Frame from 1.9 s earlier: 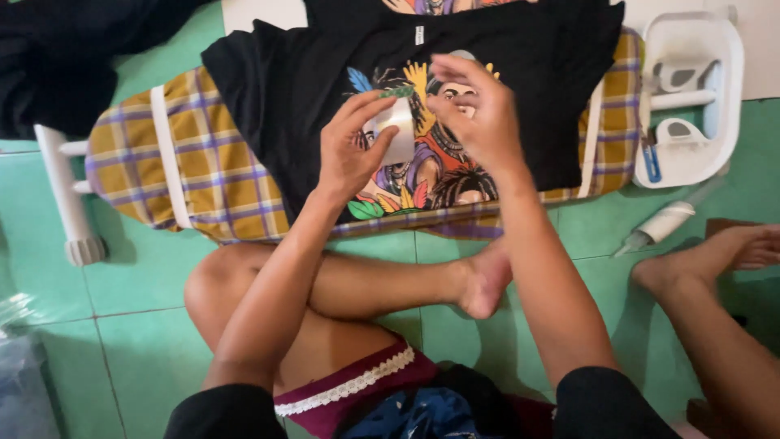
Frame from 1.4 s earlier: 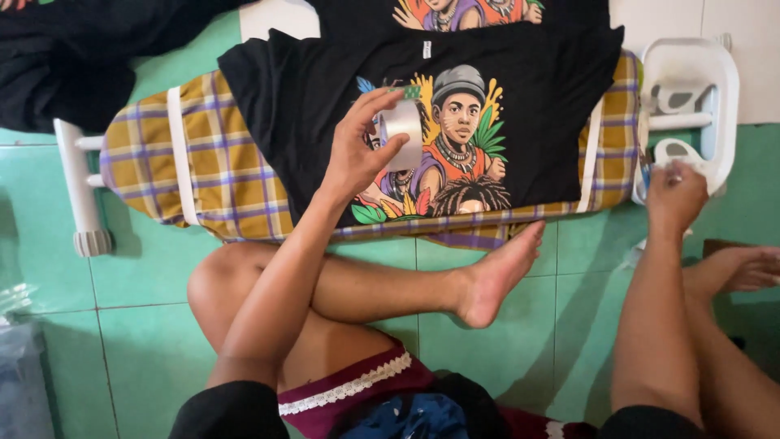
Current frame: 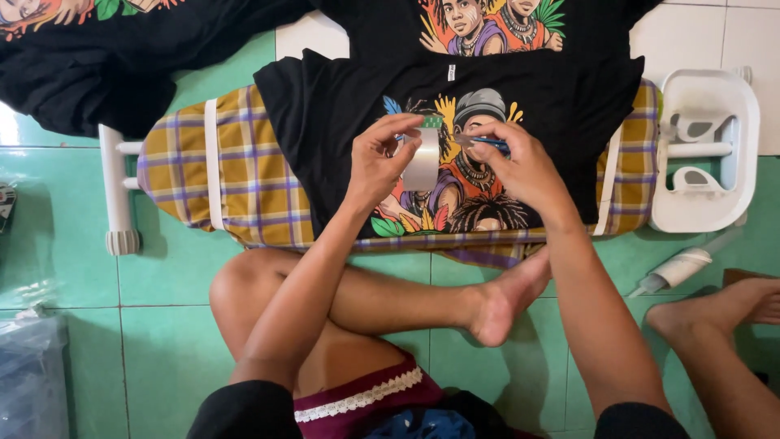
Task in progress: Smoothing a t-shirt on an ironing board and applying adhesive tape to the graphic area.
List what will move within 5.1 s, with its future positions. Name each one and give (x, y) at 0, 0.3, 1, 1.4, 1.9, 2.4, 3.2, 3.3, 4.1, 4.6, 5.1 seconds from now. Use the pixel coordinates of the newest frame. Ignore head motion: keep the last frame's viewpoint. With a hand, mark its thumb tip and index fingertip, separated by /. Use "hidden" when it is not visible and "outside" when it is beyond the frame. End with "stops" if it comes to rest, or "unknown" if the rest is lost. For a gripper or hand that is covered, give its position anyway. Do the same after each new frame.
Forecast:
blue thread snips: (487, 143) (470, 137) (455, 136) (456, 137) (454, 137) (453, 137) (485, 122) (473, 121) (741, 161) (736, 137) (708, 130)
tape piece with green patterned tab: (430, 122) (434, 126) (435, 128) (435, 127) (433, 128) (434, 129) (436, 120) (437, 122) (702, 151) (710, 130) (680, 125)
right hand: (474, 145)/(468, 129) (469, 136)/(459, 132) (457, 138)/(451, 136) (456, 135)/(450, 136) (448, 136)/(444, 137) (445, 135)/(442, 138) (454, 125)/(455, 114) (443, 126)/(445, 114) (700, 156)/(710, 170) (704, 137)/(697, 144) (668, 129)/(687, 135)

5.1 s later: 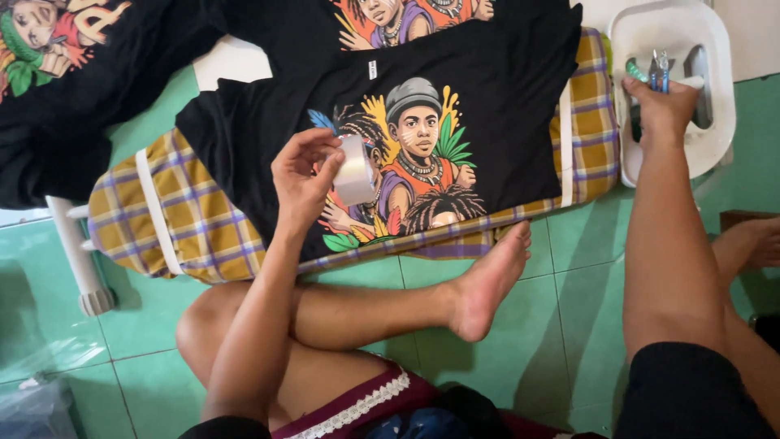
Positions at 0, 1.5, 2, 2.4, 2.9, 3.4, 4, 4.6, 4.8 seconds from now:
roll of clear adhesive tape: (350, 169) (349, 175) (331, 186) (331, 190) (336, 189) (343, 177) (343, 186) (342, 192) (337, 191)
blue thread snips: (659, 73) (136, 211) (225, 201) (330, 189) (341, 173) (344, 181) (346, 199) (341, 189) (345, 165)
tape piece with green patterned tab: (636, 71) (175, 217) stops
left hand: (343, 152)/(331, 132) (352, 152)/(342, 134) (331, 163)/(312, 137) (317, 166)/(312, 147) (355, 197)/(334, 150) (368, 189)/(349, 147) (364, 186)/(357, 172) (359, 181)/(360, 163) (353, 182)/(321, 166)
right hand: (624, 77)/(646, 80) (179, 217)/(180, 202) (168, 220)/(134, 164) (344, 181)/(344, 151) (346, 161)/(350, 158) (371, 163)/(353, 165) (365, 180)/(356, 178) (357, 166)/(352, 169) (355, 153)/(354, 153)

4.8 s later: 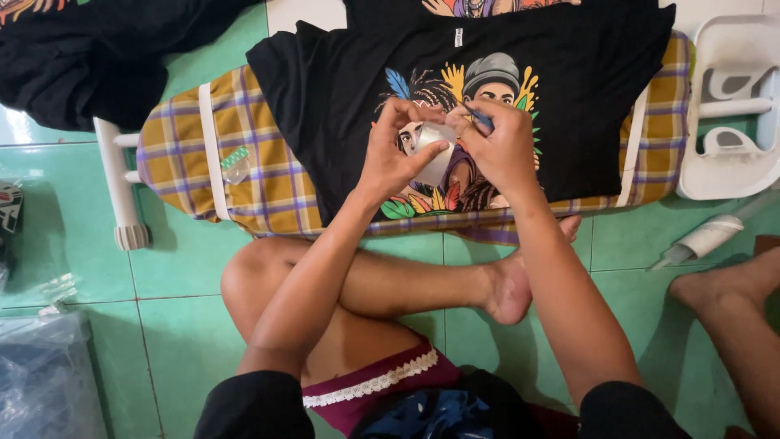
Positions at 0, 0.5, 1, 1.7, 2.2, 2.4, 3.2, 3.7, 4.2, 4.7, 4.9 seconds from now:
blue thread snips: (479, 118) (469, 119) (462, 141) (568, 119) (661, 141) (667, 148) stops
left hand: (448, 144)/(419, 123) (452, 152)/(422, 116) (454, 149)/(442, 109) (436, 122)/(444, 115) (447, 127)/(458, 127) (455, 132)/(462, 130) (431, 122)/(437, 123) (433, 120)/(439, 124) (437, 122)/(446, 107) (448, 137)/(419, 131) (448, 138)/(447, 127)
right hand: (452, 116)/(452, 116) (448, 109)/(453, 115) (459, 130)/(447, 128) (561, 111)/(568, 95) (636, 138)/(690, 119) (501, 134)/(511, 117) (407, 181)/(432, 118) (407, 173)/(424, 105) (428, 135)/(433, 123) (442, 101)/(440, 100) (440, 105)/(439, 98)

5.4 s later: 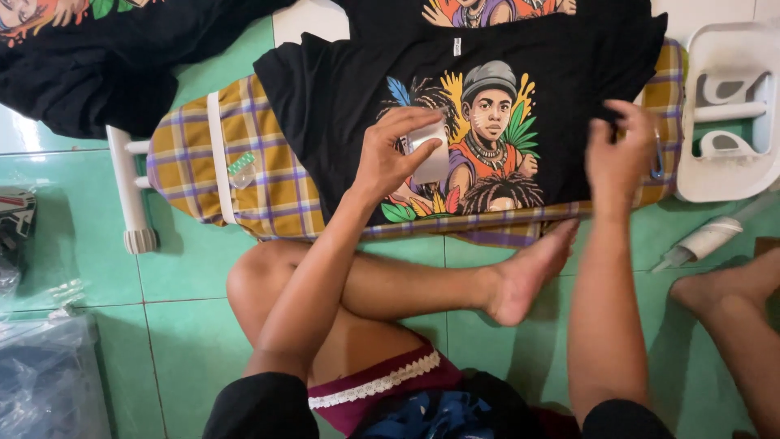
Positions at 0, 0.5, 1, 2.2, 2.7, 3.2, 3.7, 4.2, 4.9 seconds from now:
blue thread snips: (657, 156) (662, 147) (516, 122) (460, 121) (459, 123) (500, 120) (710, 161) (713, 163) (703, 171)
left hand: (442, 140)/(442, 118) (440, 139)/(439, 112) (444, 148)/(439, 109) (444, 147)/(438, 109) (445, 149)/(439, 111) (442, 146)/(433, 98) (448, 144)/(379, 67) (448, 148)/(392, 70) (436, 157)/(403, 82)
right hand: (601, 124)/(609, 103) (654, 150)/(666, 144) (511, 126)/(501, 111) (449, 124)/(447, 117) (443, 126)/(441, 118) (484, 120)/(482, 105) (715, 169)/(722, 162) (714, 145)/(727, 139) (427, 122)/(427, 122)

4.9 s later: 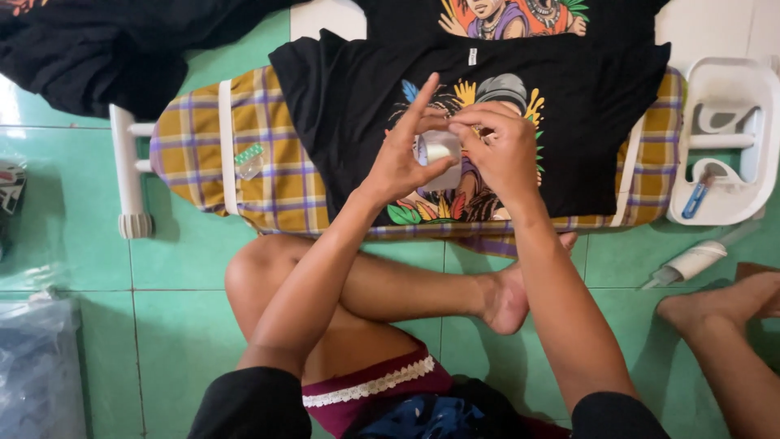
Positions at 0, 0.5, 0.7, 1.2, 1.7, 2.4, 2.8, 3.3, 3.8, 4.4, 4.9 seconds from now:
roll of clear adhesive tape: (438, 159) (439, 155) (407, 116) (189, 112) (196, 116) stops
small clear tape strip: (448, 123) (513, 121) (512, 158) (526, 177) (561, 172) (559, 155) (562, 150) (561, 151) (551, 147) (420, 103) (410, 102)
left hand: (456, 157)/(433, 81) (452, 187)/(451, 123) (429, 149)/(409, 87) (222, 133)/(197, 74) (377, 90)/(380, 64) (351, 86)/(342, 55) (347, 86)/(336, 47) (440, 138)/(422, 84) (411, 115)/(385, 59) (425, 117)/(403, 56) (422, 129)/(410, 69)
right hand: (452, 122)/(452, 122) (511, 117)/(521, 112) (511, 156)/(518, 149) (527, 177)/(534, 167) (566, 166)/(577, 163) (565, 153)/(591, 131) (588, 140)/(591, 143) (576, 139)/(581, 142) (553, 139)/(561, 140) (420, 99)/(420, 92) (418, 96)/(421, 95)

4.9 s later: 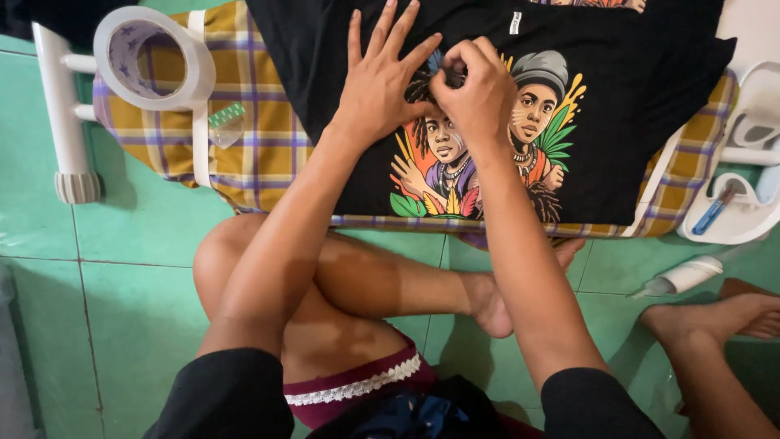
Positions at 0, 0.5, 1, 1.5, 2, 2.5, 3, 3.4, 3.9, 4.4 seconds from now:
small clear tape strip: (434, 77) (444, 76) (457, 95) (609, 48) (455, 61) (468, 80) (445, 81) (436, 76) (441, 68) (544, 54)
left hand: (443, 112)/(439, 34) (444, 123)/(440, 31) (449, 122)/(442, 31) (449, 75)/(410, 2) (424, 56)/(416, 7) (423, 57)/(412, 9) (425, 61)/(411, 11) (430, 91)/(447, 42) (433, 119)/(444, 48) (439, 121)/(444, 45)
right hand: (445, 71)/(449, 70) (447, 69)/(444, 72) (457, 93)/(459, 88) (537, 101)/(614, 61) (416, 119)/(463, 71) (474, 82)/(472, 88) (449, 76)/(445, 81) (443, 77)/(451, 75) (443, 70)/(447, 75) (523, 100)/(547, 65)

